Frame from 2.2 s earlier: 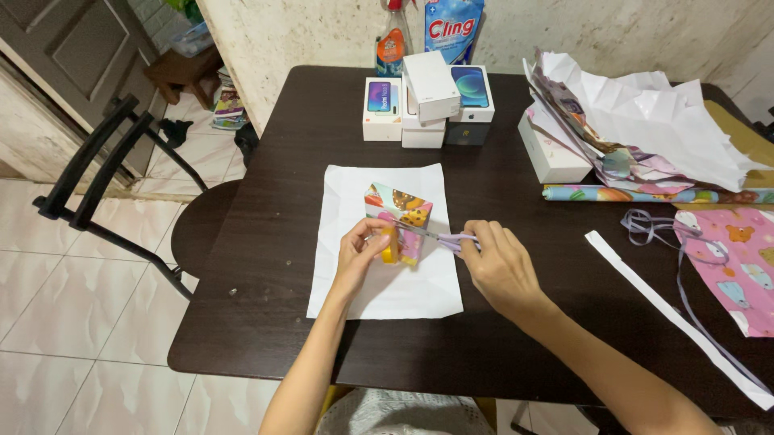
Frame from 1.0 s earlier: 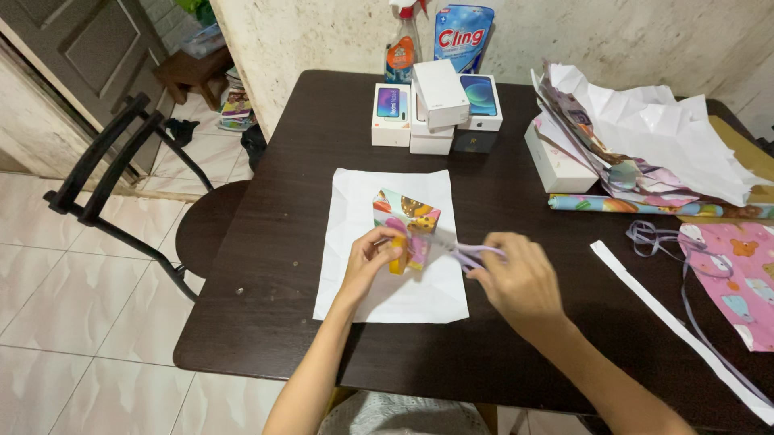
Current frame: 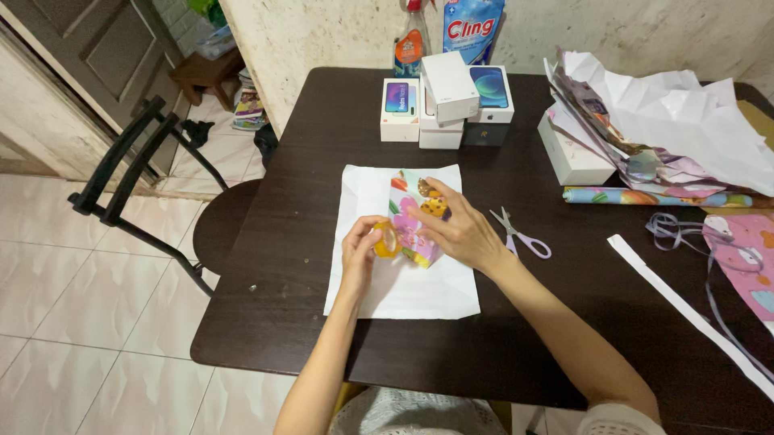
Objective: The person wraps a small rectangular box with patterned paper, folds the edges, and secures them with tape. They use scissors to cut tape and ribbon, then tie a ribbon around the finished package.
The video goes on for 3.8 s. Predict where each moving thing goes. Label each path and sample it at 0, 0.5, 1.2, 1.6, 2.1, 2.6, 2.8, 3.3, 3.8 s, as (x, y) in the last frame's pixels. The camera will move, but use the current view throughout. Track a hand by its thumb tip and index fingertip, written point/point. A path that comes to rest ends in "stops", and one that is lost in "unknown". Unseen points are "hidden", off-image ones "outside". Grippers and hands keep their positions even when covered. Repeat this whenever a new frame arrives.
small box wrapped in patterned paper: (416, 217) (426, 221) (412, 229) (414, 224) (405, 221) (407, 219) (406, 218) (393, 219) (393, 220)
yellow tape roll: (386, 239) (349, 223) (340, 224) (341, 225) (336, 226) (354, 228) (372, 231) (360, 234) (364, 232)
white sheet of paper: (402, 251) (402, 251) (365, 231) (366, 193) stops
left hand: (380, 232)/(387, 222) (330, 215)/(347, 211) (321, 222)/(329, 210) (320, 221)/(333, 209) (317, 220)/(327, 207) (342, 217)/(351, 207) (363, 222)/(373, 211) (344, 220)/(362, 217) (353, 220)/(369, 217)
right hand: (418, 235)/(407, 210) (451, 196)/(463, 178) (447, 236)/(445, 208) (438, 232)/(436, 212) (427, 238)/(430, 214) (425, 226)/(428, 197) (423, 215)/(420, 202) (389, 220)/(385, 208) (389, 219)/(384, 208)

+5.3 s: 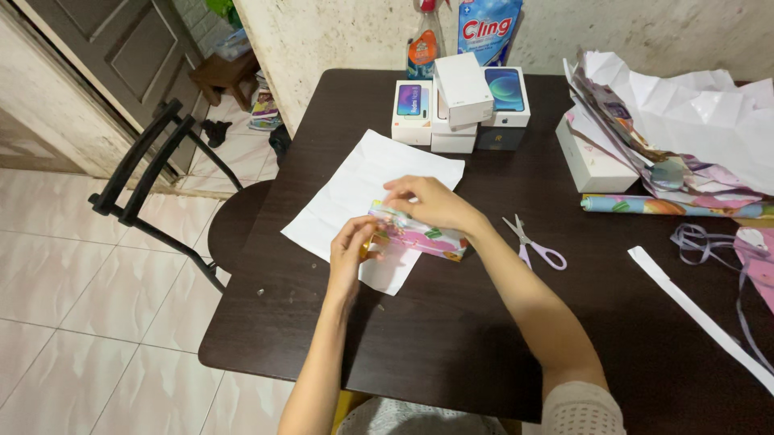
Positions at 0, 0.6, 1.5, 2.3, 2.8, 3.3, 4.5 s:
small box wrapped in patterned paper: (417, 232) (421, 257) (393, 236) (393, 224) (392, 214) (393, 220) (390, 224)
yellow tape roll: (365, 247) (339, 243) (347, 252) (400, 241) (412, 238) (418, 233) (415, 239)
white sheet of paper: (374, 202) (373, 212) (334, 177) stops
left hand: (367, 227)/(377, 222) (330, 227)/(343, 221) (339, 230)/(354, 226) (401, 230)/(411, 223) (420, 247)/(415, 224) (418, 231)/(414, 238) (410, 235)/(412, 240)
right hand: (398, 203)/(389, 198) (407, 212)/(412, 208) (411, 247)/(422, 224) (425, 221)/(422, 208) (420, 209)/(418, 208) (425, 216)/(425, 217) (420, 225)/(418, 223)

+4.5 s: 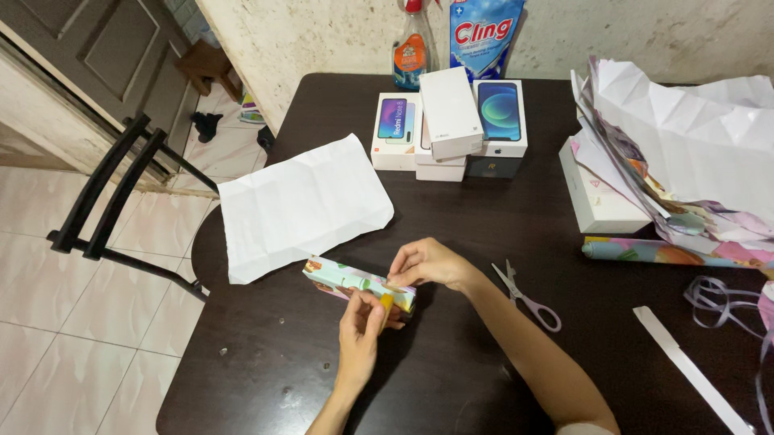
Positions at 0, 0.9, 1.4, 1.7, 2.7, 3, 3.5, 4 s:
yellow tape roll: (386, 307) (381, 323) (380, 326) (383, 323) (379, 332) (379, 331) (385, 332) (385, 329)
lilac-handled scissors: (518, 295) (518, 295) (518, 295) (518, 295) (518, 295) (518, 295) (524, 295) (471, 324)
left hand: (379, 304)/(383, 307) (371, 316)/(380, 314) (367, 317)/(376, 312) (374, 318)/(380, 309) (374, 326)/(385, 312) (373, 321)/(388, 312) stops
right hand: (395, 281)/(394, 275) (388, 297)/(389, 287) (388, 292)/(388, 288) (389, 294)/(385, 287) (388, 300)/(390, 293) (511, 289)/(522, 282) (516, 323)/(546, 316) (492, 358)/(495, 329)

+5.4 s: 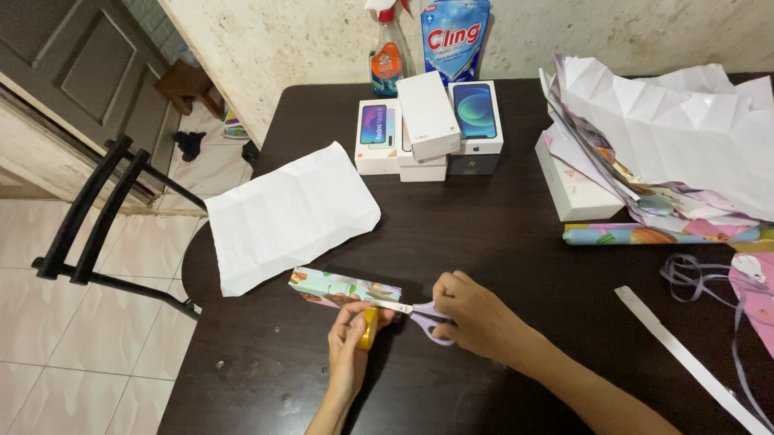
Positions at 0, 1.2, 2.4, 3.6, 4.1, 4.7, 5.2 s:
small box wrapped in patterned paper: (346, 290) (349, 298) (349, 298) (349, 298) (331, 294) (349, 293) (348, 305)
yellow tape roll: (368, 327) (384, 360) (413, 374) (361, 341) (252, 297) (294, 287) (265, 298)
lilac-handled scissors: (416, 312) (457, 359) stops
left hand: (362, 317)/(373, 304) (386, 345)/(389, 346) (423, 383)/(410, 362) (361, 344)/(367, 334) (238, 284)/(251, 279) (288, 285)/(292, 281) (243, 289)/(266, 278)
right hand: (437, 338)/(450, 322) (456, 360)/(458, 336) (470, 302)/(486, 290) (450, 334)/(442, 318) (345, 318)/(341, 264) (375, 311)/(356, 307) (376, 322)/(361, 291)

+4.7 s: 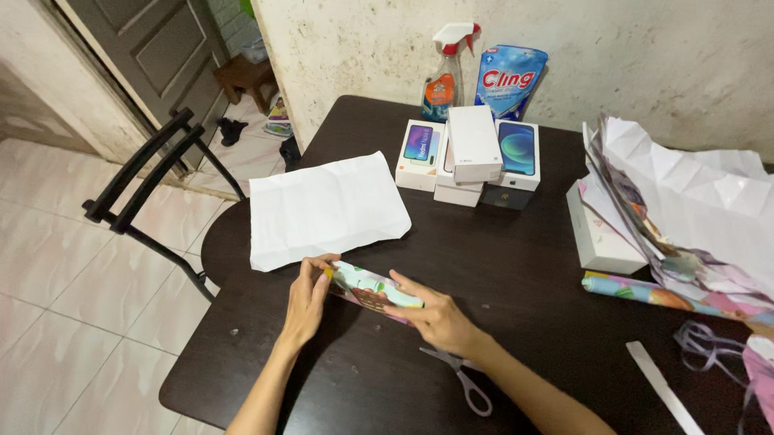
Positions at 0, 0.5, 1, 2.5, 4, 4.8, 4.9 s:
small box wrapped in patterned paper: (375, 292) (375, 304) (368, 312) (375, 301) (364, 292) (352, 282) (344, 279)
yellow tape roll: (328, 275) (299, 280) (318, 300) (330, 303) stops
left hand: (324, 272)/(326, 269) (283, 266)/(303, 261) (308, 303)/(323, 283) (332, 310)/(327, 299) (332, 309)/(331, 295) (336, 302)/(333, 293) (337, 299)/(336, 291)
right hand: (398, 315)/(382, 307) (398, 324)/(390, 293) (352, 287)/(349, 265) (354, 270)/(355, 268) (356, 308)/(352, 273) (355, 314)/(340, 282) (360, 313)/(351, 270)

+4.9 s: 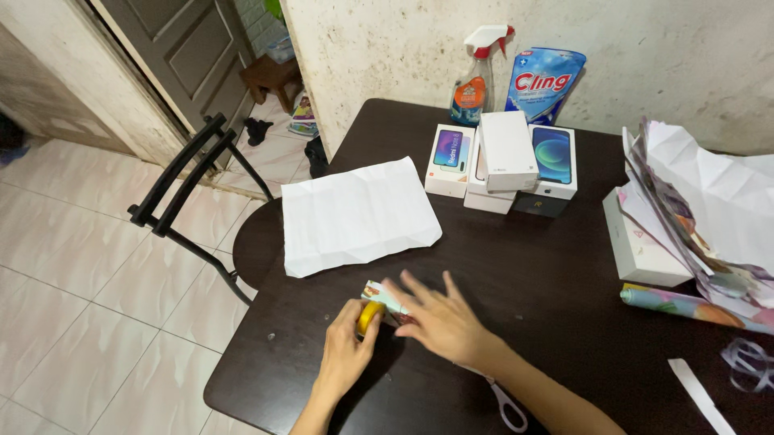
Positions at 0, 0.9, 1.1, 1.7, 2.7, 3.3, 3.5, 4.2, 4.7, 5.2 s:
small box wrapped in patterned paper: (397, 307) (422, 337) (422, 337) (422, 337) (422, 337) (422, 337) (422, 337) (422, 337) (417, 352) (411, 342)
yellow tape roll: (369, 317) (370, 317) (370, 316) (367, 312) (363, 315) (367, 315) (364, 321) (337, 324) stops
lilac-handled scissors: (503, 399) (540, 392) (474, 357) (428, 334) (416, 327) (417, 328) (417, 333) (507, 279) (511, 287) (511, 287)
left hand: (376, 314)/(374, 305) (373, 312)/(375, 318) (375, 312)/(375, 317) (377, 315)/(373, 317) (376, 324)/(368, 298) (381, 326)/(375, 297) (377, 332)/(375, 306) (350, 345)/(333, 306) (342, 325)/(332, 299) (336, 299)/(332, 284)
right hand: (399, 327)/(389, 284) (558, 430)/(561, 397) (500, 390)/(504, 355) (441, 348)/(452, 322) (430, 343)/(439, 321) (436, 335)/(439, 321) (434, 347)/(436, 320) (512, 303)/(528, 289) (439, 360)/(439, 290) (450, 324)/(431, 306)

